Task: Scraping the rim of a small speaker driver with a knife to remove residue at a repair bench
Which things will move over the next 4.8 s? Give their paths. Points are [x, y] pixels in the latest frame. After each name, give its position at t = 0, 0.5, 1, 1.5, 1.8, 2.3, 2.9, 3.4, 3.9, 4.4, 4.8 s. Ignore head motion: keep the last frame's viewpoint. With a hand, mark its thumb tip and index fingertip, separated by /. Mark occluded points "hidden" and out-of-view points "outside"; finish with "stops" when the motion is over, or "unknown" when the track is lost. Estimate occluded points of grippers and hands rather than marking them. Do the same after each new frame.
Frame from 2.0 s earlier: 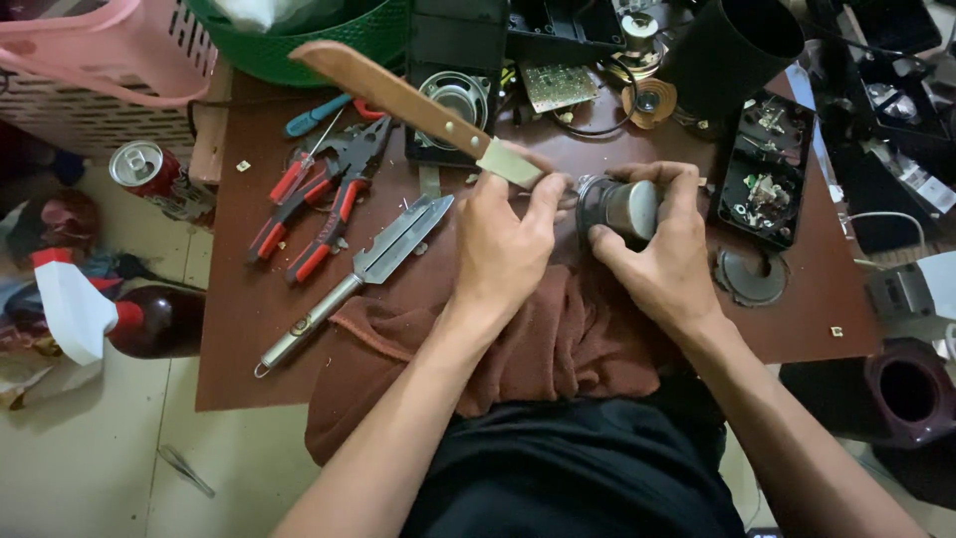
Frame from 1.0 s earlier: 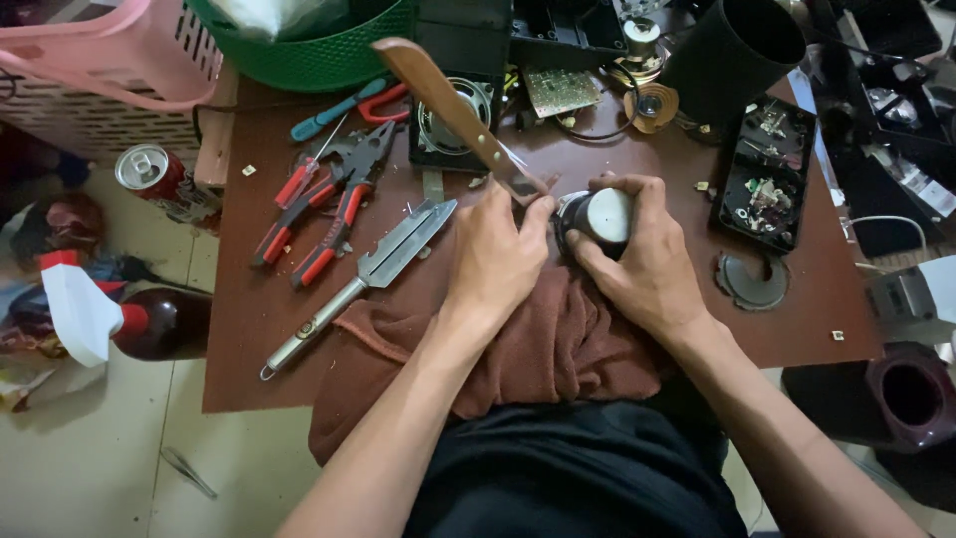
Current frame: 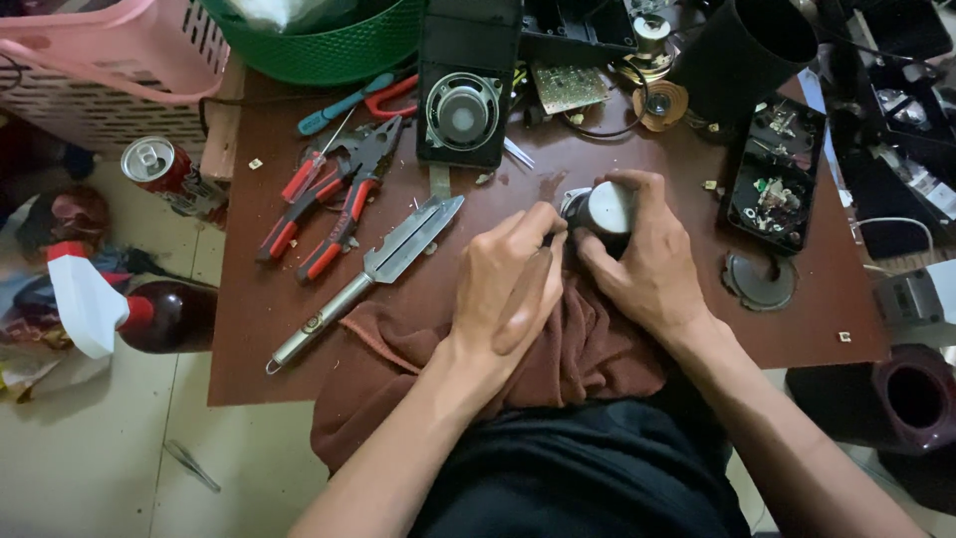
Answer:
wooden-handled knife: [529, 287] [587, 286] [569, 280] [569, 289] [583, 286] [591, 278] [483, 211] [483, 199] [479, 219] [487, 224] [484, 215]
left hand: [559, 238]/[563, 236] [549, 249]/[573, 235] [556, 254]/[573, 233] [558, 257]/[569, 235] [547, 255]/[569, 241] [545, 250]/[573, 232] [554, 215]/[550, 212] [554, 207]/[551, 206] [553, 221]/[548, 219] [556, 227]/[552, 224] [552, 216]/[548, 215]

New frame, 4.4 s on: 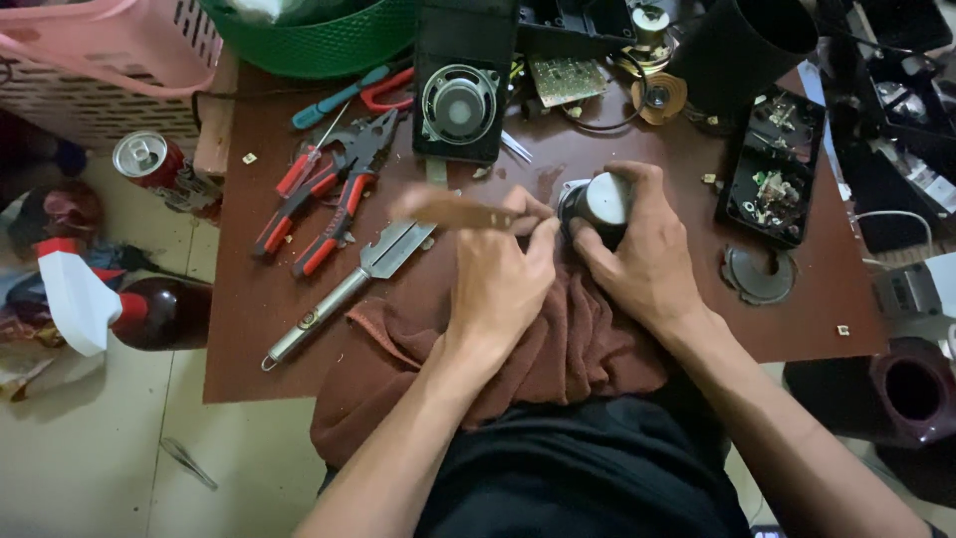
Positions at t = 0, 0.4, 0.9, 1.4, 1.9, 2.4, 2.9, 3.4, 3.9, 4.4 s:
wooden-handled knife: [484, 218] [481, 209] [477, 208] [476, 216] [540, 316] [537, 342] [493, 341] [508, 350] [511, 333] [502, 318]
left hand: [554, 222]/[550, 219] [550, 210]/[546, 209] [549, 216]/[544, 214] [550, 218]/[545, 216] [563, 255]/[567, 243] [552, 236]/[547, 215] [556, 245]/[557, 265] [549, 243]/[564, 259] [550, 244]/[563, 275] [560, 233]/[558, 262]

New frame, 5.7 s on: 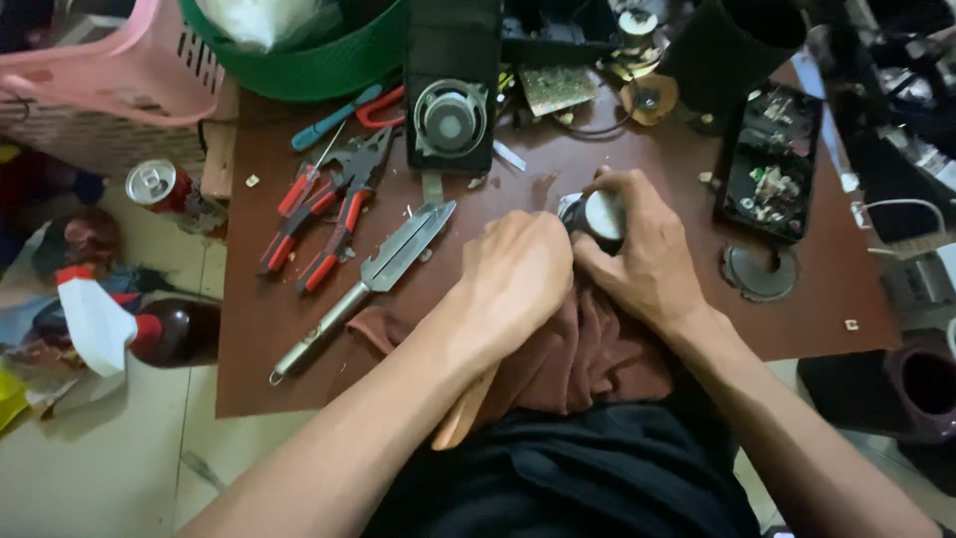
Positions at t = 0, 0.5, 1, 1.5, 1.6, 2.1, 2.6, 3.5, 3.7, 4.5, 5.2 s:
wooden-handled knife: [481, 383] [489, 401] [492, 430] [499, 410] [497, 410] [494, 414] [495, 408] [428, 285] [412, 255] [434, 161] [446, 157]
left hand: [551, 268]/[537, 259] [580, 242]/[538, 257] [577, 245]/[541, 262] [574, 236]/[539, 252] [577, 238]/[539, 258] [577, 242]/[536, 254] [552, 244]/[529, 238] [543, 230]/[541, 233] [549, 219]/[542, 232] [550, 188]/[539, 204] [560, 208]/[553, 221]

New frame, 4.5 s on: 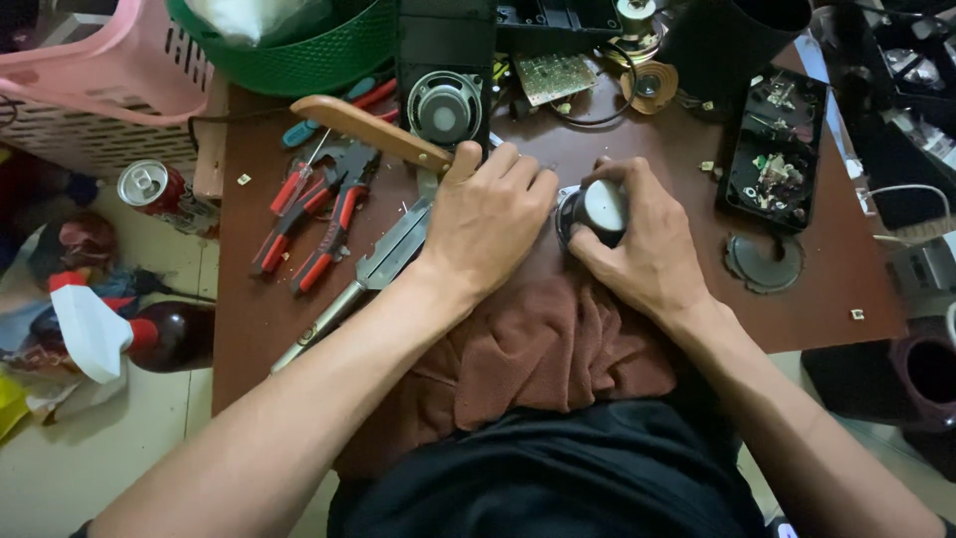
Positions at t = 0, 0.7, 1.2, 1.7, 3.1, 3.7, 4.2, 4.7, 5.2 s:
wooden-handled knife: [424, 154] [437, 150] [419, 176] [417, 186] [427, 182] [419, 206] [396, 240] [375, 263] [399, 259]
left hand: [545, 179]/[533, 196] [555, 200]/[548, 213] [554, 203]/[539, 208] [546, 209]/[541, 217] [544, 214]/[549, 217] [547, 219]/[543, 219] [530, 226]/[516, 215] [487, 199]/[471, 187] [494, 191]/[484, 192]
right hand: [581, 226]/[600, 181] [586, 226]/[600, 184] [587, 229]/[596, 184] [584, 230]/[596, 183] [588, 227]/[599, 184] [585, 226]/[597, 181] [576, 221]/[594, 176] [576, 211]/[609, 162] [577, 211]/[610, 162]

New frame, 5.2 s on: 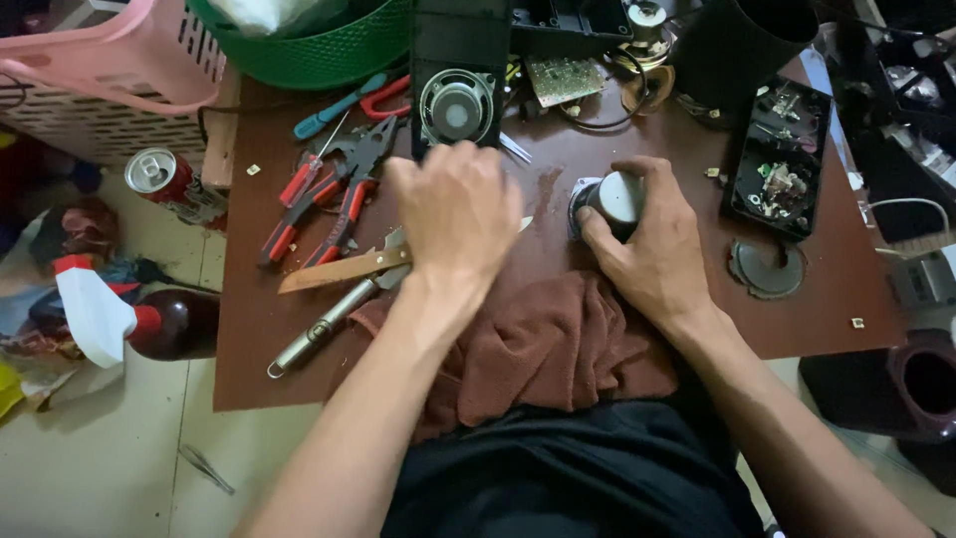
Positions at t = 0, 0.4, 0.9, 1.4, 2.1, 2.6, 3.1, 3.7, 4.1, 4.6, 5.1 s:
left hand: [504, 190]/[494, 190] [573, 192]/[565, 195] [570, 223]/[563, 203] [560, 219]/[560, 209] [539, 204]/[539, 190] [536, 190]/[526, 181] [558, 186]/[565, 187] [561, 201]/[566, 205] [568, 192]/[563, 193] [566, 199]/[564, 200] [566, 218]/[558, 217]

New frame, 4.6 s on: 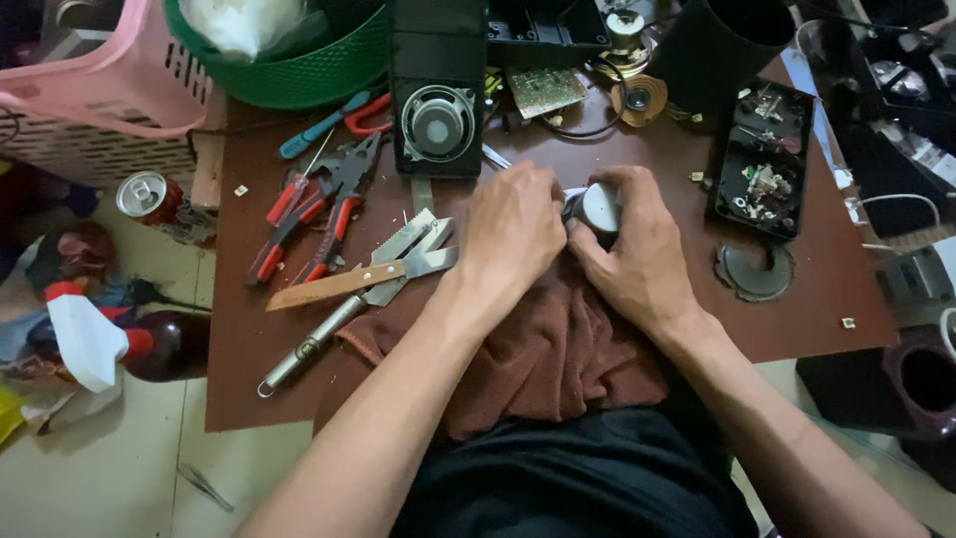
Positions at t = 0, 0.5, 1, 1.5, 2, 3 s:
left hand: [549, 209]/[547, 210] [551, 228]/[542, 226] [547, 215]/[544, 219] [561, 186]/[556, 187] [542, 214]/[544, 213] [542, 208]/[536, 215]

